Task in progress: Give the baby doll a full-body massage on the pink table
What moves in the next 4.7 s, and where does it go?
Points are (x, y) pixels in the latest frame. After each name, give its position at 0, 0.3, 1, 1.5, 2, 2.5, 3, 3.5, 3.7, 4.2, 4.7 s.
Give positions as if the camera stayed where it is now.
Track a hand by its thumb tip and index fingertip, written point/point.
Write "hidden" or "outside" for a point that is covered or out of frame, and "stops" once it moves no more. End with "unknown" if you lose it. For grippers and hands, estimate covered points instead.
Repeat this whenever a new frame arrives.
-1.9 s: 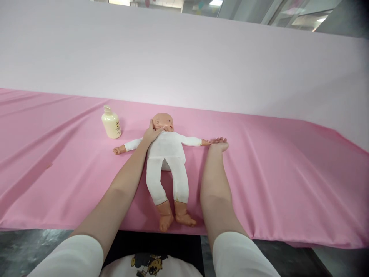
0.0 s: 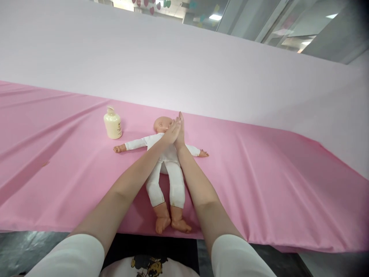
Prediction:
left hand: (182, 122)/(183, 116) (171, 127)/(170, 122) (162, 124)/(160, 119) (162, 126)/(165, 122) (163, 126)/(166, 122) (161, 123)/(162, 118) (163, 124)/(164, 119) (162, 123)/(164, 119) (162, 123)/(161, 118) (161, 121)/(161, 117) (155, 122)/(158, 119)

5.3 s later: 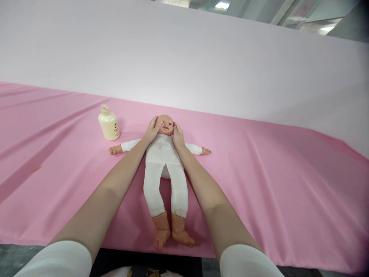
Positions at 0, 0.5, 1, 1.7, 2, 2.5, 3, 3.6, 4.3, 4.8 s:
left hand: (161, 122)/(158, 116) (165, 126)/(158, 116) (161, 124)/(157, 116) (164, 125)/(158, 116) (159, 120)/(158, 117) (159, 120)/(158, 116) (155, 119)/(158, 117) (156, 119)/(157, 116) (159, 127)/(157, 118) (159, 129)/(157, 120)
right hand: (174, 123)/(171, 121) (168, 124)/(171, 121) (171, 123)/(171, 121) (168, 124)/(171, 121) (170, 124)/(171, 121) (174, 124)/(172, 122) (173, 128)/(172, 121) (172, 125)/(171, 121) (173, 128)/(173, 123) (171, 132)/(174, 125)

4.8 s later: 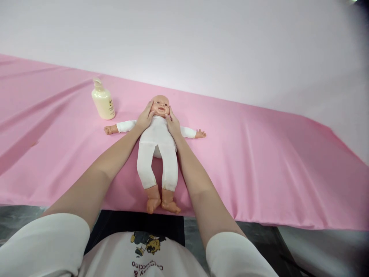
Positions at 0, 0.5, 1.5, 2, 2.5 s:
left hand: (155, 111)/(153, 102) (158, 117)/(153, 104) (157, 115)/(161, 108) (156, 114)/(154, 102) (158, 115)/(160, 105)

